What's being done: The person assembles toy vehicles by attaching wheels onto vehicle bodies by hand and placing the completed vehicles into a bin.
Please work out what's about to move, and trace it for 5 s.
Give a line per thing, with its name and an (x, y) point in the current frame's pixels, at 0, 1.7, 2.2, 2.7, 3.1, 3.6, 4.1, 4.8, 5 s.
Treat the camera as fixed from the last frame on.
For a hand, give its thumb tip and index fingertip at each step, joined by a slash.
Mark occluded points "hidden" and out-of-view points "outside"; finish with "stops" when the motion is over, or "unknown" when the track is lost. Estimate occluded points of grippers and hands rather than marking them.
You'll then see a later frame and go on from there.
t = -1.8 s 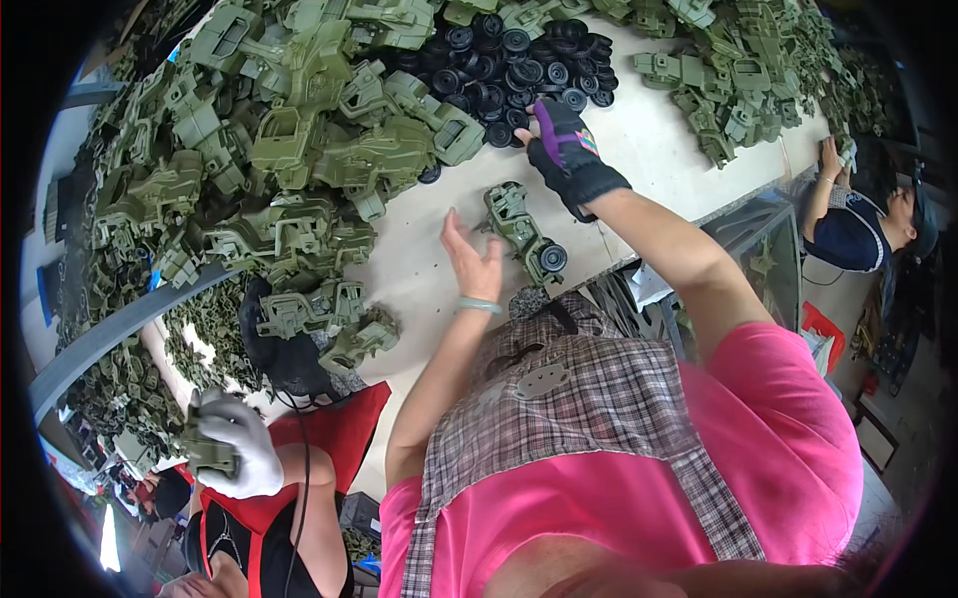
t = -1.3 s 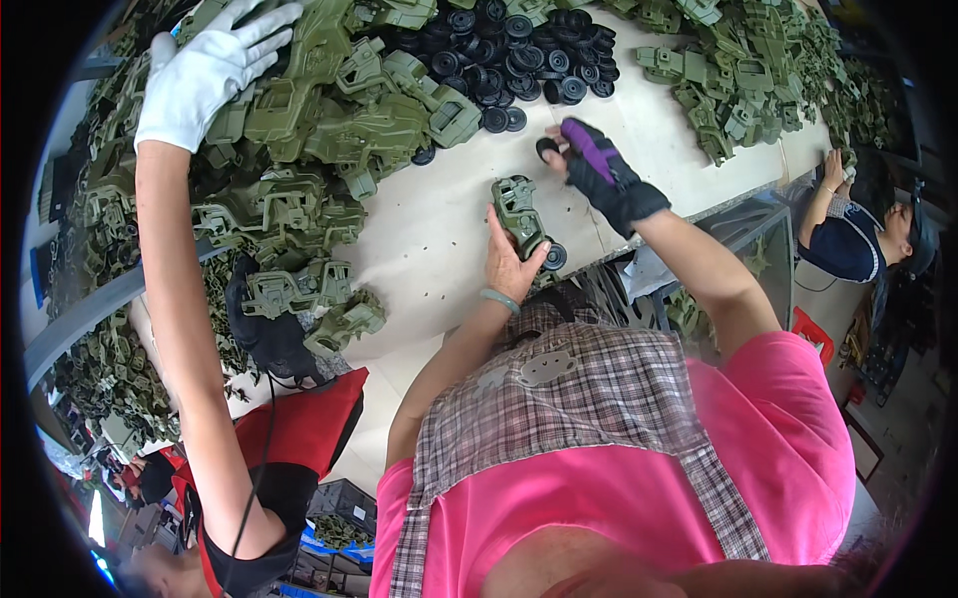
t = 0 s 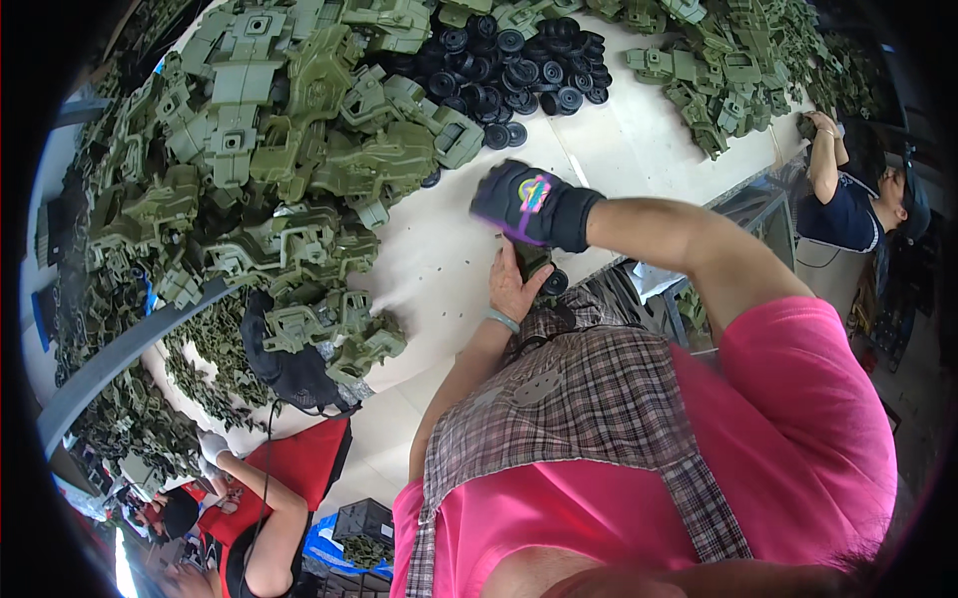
green toy jeep body: (530, 254) (792, 241) hidden hidden hidden hidden hidden hidden hidden
green toy jeep body: (229, 142) (229, 142) (229, 142) (229, 142) (244, 70) (197, 42) (562, 238) (555, 242) (545, 237)
black toy wheel: hidden hidden hidden hidden hidden hidden (598, 143) (592, 255) (603, 236)
left hand: (552, 268)/(507, 229) (484, 240)/(487, 215) (489, 245)/(494, 222) (371, 226)/(359, 179) (259, 99)/(200, 88) (215, 91)/(151, 88) (555, 260)/(523, 221) (529, 236)/(543, 210) (524, 251)/(535, 206)
right hand: (501, 204)/(497, 192) (783, 272)/(787, 257) (773, 260)/(784, 245) (593, 147)/(585, 119) (599, 143)/(595, 118) (592, 119)/(593, 92) (604, 160)/(602, 130) (597, 271)/(594, 241) (605, 255)/(601, 223)

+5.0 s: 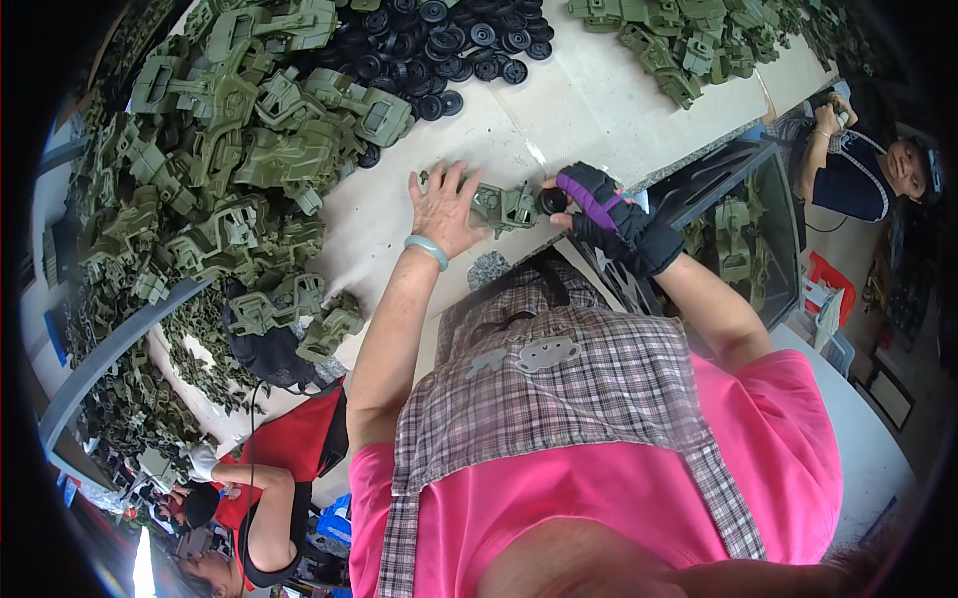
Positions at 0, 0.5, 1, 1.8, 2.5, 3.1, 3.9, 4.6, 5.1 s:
green toy jeep body: (491, 205) (493, 208) (496, 213) (493, 211) (486, 197) (500, 201) (500, 204) (481, 221) (490, 176)
black toy wheel: (552, 199) (531, 205) hidden hidden (525, 242) (531, 253) hidden hidden hidden
black toy wheel: hidden hidden hidden hidden (531, 83) (513, 180) (491, 182) (474, 183) hidden
left hand: (477, 222)/(484, 174) (474, 217)/(479, 185) (483, 225)/(479, 194) (480, 223)/(481, 186) (516, 208)/(445, 177) (524, 217)/(470, 171) (542, 221)/(480, 181) (470, 213)/(495, 199) (492, 208)/(463, 163)
right hand: (557, 220)/(550, 186) (548, 215)/(526, 191) (512, 188)/(505, 172) (509, 188)/(508, 173) (538, 91)/(541, 80) (514, 179)/(509, 163) (476, 161)/(483, 151) (484, 144)/(481, 142) (529, 119)/(546, 95)

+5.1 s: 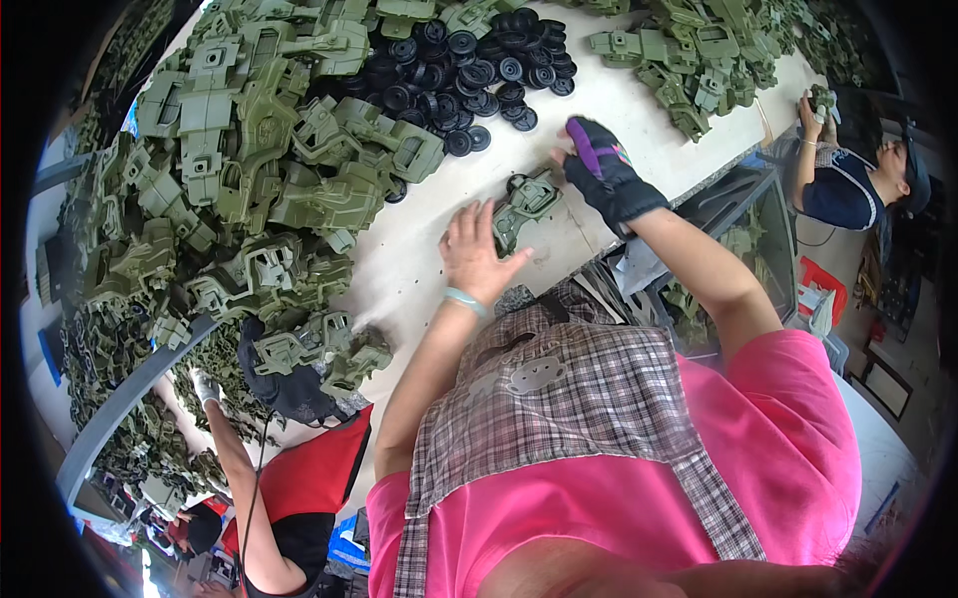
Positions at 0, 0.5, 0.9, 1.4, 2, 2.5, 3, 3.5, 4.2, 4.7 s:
green toy jeep body: (516, 214) (526, 232) (522, 232) (528, 251) (527, 252) (525, 237) (511, 218) (516, 230) (516, 229) (523, 253)
black toy wheel: hidden (562, 140) (545, 212) (558, 246) (547, 261) (539, 271) (533, 263) (537, 275) stops
black toy wheel: (524, 118) (524, 118) (524, 118) (524, 118) (524, 118) (524, 118) (524, 118) (558, 153) (528, 207) (513, 199)
left hand: (516, 243)/(486, 199) (516, 258)/(505, 220) (514, 254)/(503, 222) (518, 264)/(514, 231) (520, 268)/(516, 236) (488, 240)/(494, 188) (538, 230)/(473, 197) (537, 242)/(478, 208) (537, 241)/(478, 205) (544, 250)/(506, 221)
right hand: (552, 156)/(566, 131) (561, 140)/(563, 127) (543, 211)/(540, 201) (560, 238)/(555, 225) (534, 238)/(532, 208) (541, 204)/(550, 197) (524, 153)/(540, 139) (555, 150)/(555, 136) (530, 194)/(525, 180) (488, 236)/(478, 218)

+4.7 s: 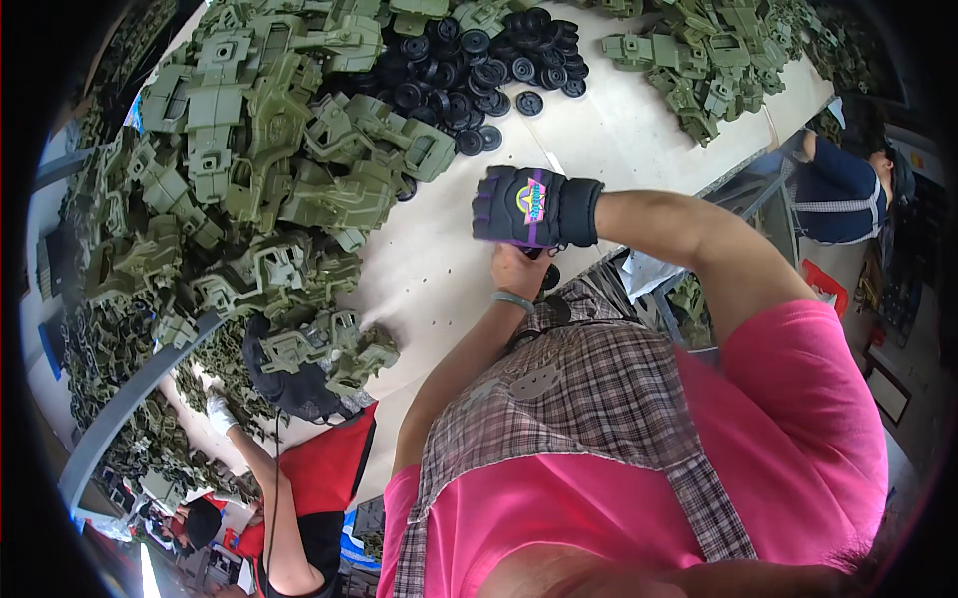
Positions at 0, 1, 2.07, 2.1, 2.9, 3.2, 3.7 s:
green toy jeep body: (531, 251) (502, 228) (758, 253) (765, 262) hidden hidden hidden
green toy jeep body: (213, 135) (213, 135) (213, 135) (213, 135) (213, 135) (213, 135) (213, 114)
black toy wheel: (548, 277) (511, 254) hidden hidden hidden hidden hidden
black toy wheel: (523, 196) (493, 182) hidden hidden hidden hidden hidden
left hand: (552, 249)/(515, 219) (507, 218)/(486, 197) (486, 233)/(484, 207) (487, 235)/(486, 208) (470, 246)/(468, 222) (325, 230)/(302, 196) (294, 140)/(240, 122)
right hand: (500, 235)/(490, 216) (583, 187)/(576, 185) (728, 283)/(778, 245) (741, 291)/(788, 257) (710, 184)/(713, 157) (603, 137)/(596, 105) (587, 134)/(581, 111)

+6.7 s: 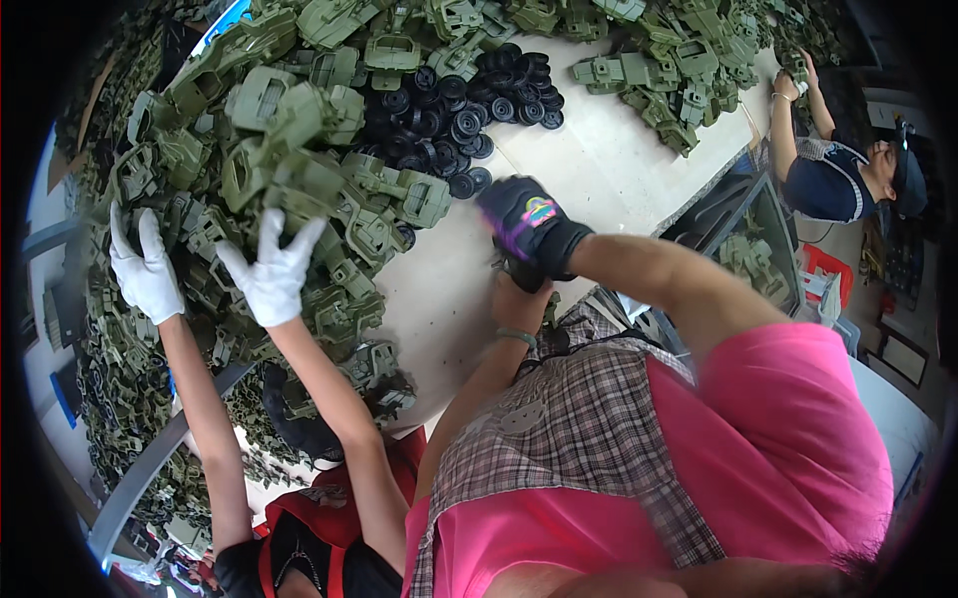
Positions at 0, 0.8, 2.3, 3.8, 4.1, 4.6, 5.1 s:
black toy wheel: hidden (563, 152) hidden hidden hidden (528, 245) hidden
black toy wheel: hidden (479, 178) (479, 178) (479, 178) (479, 178) (475, 183) (535, 206)
left hand: (477, 267)/(468, 260) (502, 281)/(482, 237) (527, 293)/(513, 268) (529, 289)/(515, 269) (536, 285)/(519, 268) (526, 287)/(500, 264) (503, 276)/(493, 271)
right hand: (481, 191)/(489, 171) (568, 156)/(571, 147) (528, 256)/(521, 245) (528, 258)/(518, 243) (535, 241)/(524, 223) (510, 216)/(491, 190) (554, 213)/(542, 198)

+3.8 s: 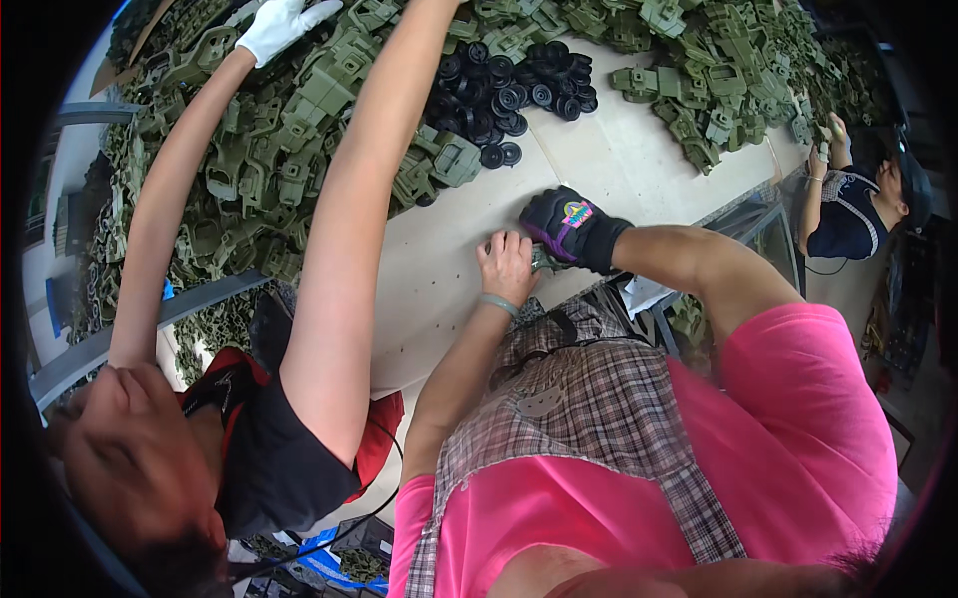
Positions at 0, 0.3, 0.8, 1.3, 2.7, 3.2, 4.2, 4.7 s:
green toy jeep body: (536, 257) (538, 256) (532, 251) (517, 249) (521, 263) (521, 260) (534, 257) (534, 258)
black toy wheel: (509, 154) (509, 154) (504, 154) (556, 190) hidden hidden (496, 248) (498, 248)
black toy wheel: (491, 157) (491, 157) (491, 157) (491, 157) (491, 157) (491, 157) (573, 220) (566, 243)
left hand: (535, 271)/(525, 247) (542, 268)/(529, 247) (532, 268)/(512, 238) (512, 253)/(502, 249) (538, 278)/(514, 248) (537, 272)/(509, 248) (516, 279)/(510, 243) (519, 277)/(512, 244)
right hand: (540, 236)/(534, 220) (550, 223)/(542, 204) (531, 191)/(518, 163) (573, 198)/(564, 183) (511, 244)/(503, 229) (514, 190)/(521, 185) (578, 235)/(568, 206) (573, 260)/(555, 231)

